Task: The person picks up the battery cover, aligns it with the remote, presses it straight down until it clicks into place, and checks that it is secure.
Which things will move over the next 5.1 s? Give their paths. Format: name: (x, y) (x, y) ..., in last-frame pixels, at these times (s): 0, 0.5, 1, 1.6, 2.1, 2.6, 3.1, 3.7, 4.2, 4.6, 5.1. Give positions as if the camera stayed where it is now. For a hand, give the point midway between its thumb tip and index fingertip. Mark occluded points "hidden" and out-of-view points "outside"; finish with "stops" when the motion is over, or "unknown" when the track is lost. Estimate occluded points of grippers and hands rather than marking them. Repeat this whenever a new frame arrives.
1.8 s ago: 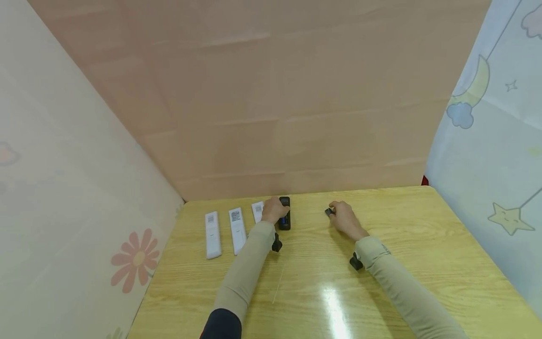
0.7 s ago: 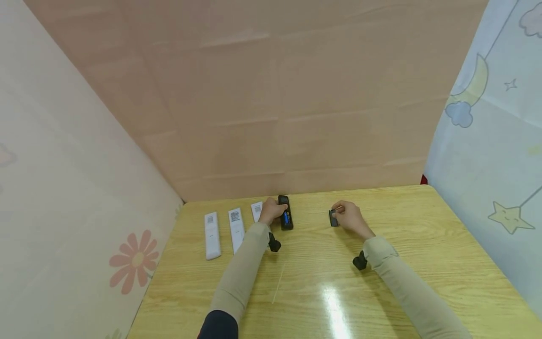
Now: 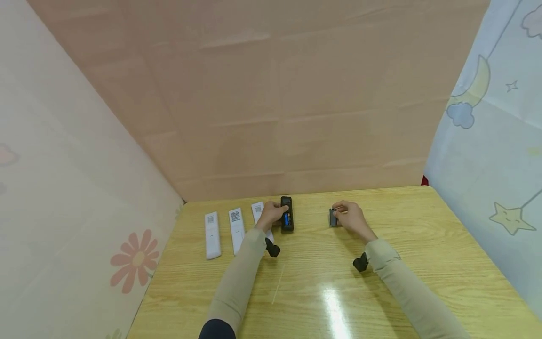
black remote control: (287, 214) (289, 216) (293, 219) (292, 222) (293, 225) (294, 226) (294, 228) (296, 228) (297, 228) (299, 229) (302, 230)
black battery cover: (333, 218) (332, 216) (329, 215) (327, 216) (325, 218) (324, 220) (321, 222) (319, 224) (316, 225) (313, 227) (310, 229)
left hand: (290, 208) (289, 209) (295, 212) (294, 215) (295, 217) (294, 219) (295, 220) (296, 220) (297, 221) (300, 221) (302, 222)
right hand: (339, 212) (338, 210) (336, 209) (333, 210) (331, 212) (330, 214) (328, 216) (325, 218) (322, 219) (319, 220) (317, 222)

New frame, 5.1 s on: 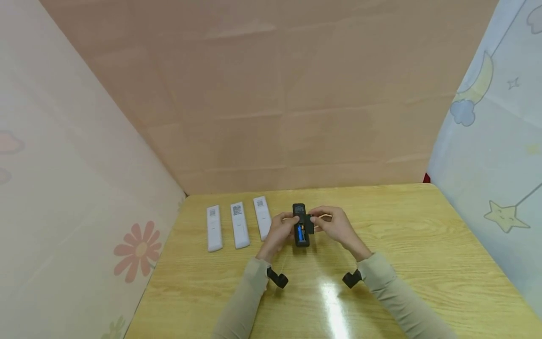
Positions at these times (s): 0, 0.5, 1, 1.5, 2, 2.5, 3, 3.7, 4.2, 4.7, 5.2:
right hand: (315, 218) (312, 219) (312, 220) stops

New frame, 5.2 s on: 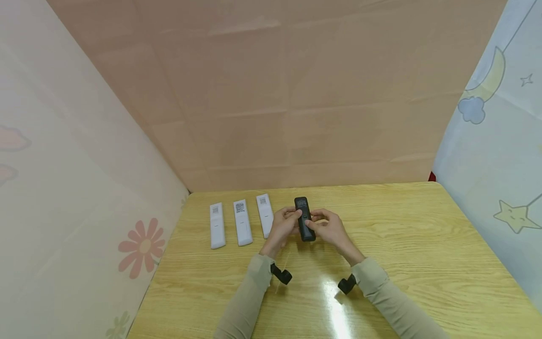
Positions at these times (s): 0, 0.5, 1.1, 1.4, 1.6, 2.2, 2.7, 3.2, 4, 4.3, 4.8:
black remote control: (305, 218) (305, 218) (306, 219) (306, 220) (306, 219) (306, 219) (306, 219) (303, 217) (298, 211) (295, 209) (294, 205)
black battery cover: (307, 227) (307, 227) (308, 227) (308, 228) (308, 228) (308, 228) (307, 227) (304, 225) (299, 219) (297, 216) (296, 213)
left hand: (304, 210) (305, 211) (306, 211) (305, 212) (305, 212) (306, 211) (306, 211) (302, 209) (296, 203) (294, 202) (292, 199)

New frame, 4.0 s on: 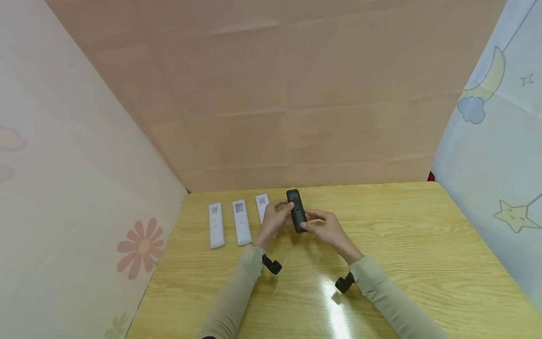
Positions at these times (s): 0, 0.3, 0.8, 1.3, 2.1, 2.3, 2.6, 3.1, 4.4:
black remote control: (297, 211) (295, 208) (294, 205) (292, 202) (288, 200) (288, 200) (287, 201) (287, 202) (288, 207)
black battery cover: (299, 218) (297, 216) (295, 212) (293, 209) (290, 207) (289, 207) (289, 207) (288, 209) (290, 213)
left hand: (296, 203) (294, 202) (292, 199) (290, 196) (287, 196) (287, 197) (286, 198) (286, 200) (290, 205)
right hand: (308, 219) (306, 216) (304, 213) (302, 210) (298, 208) (297, 208) (296, 208) (295, 210) (298, 214)

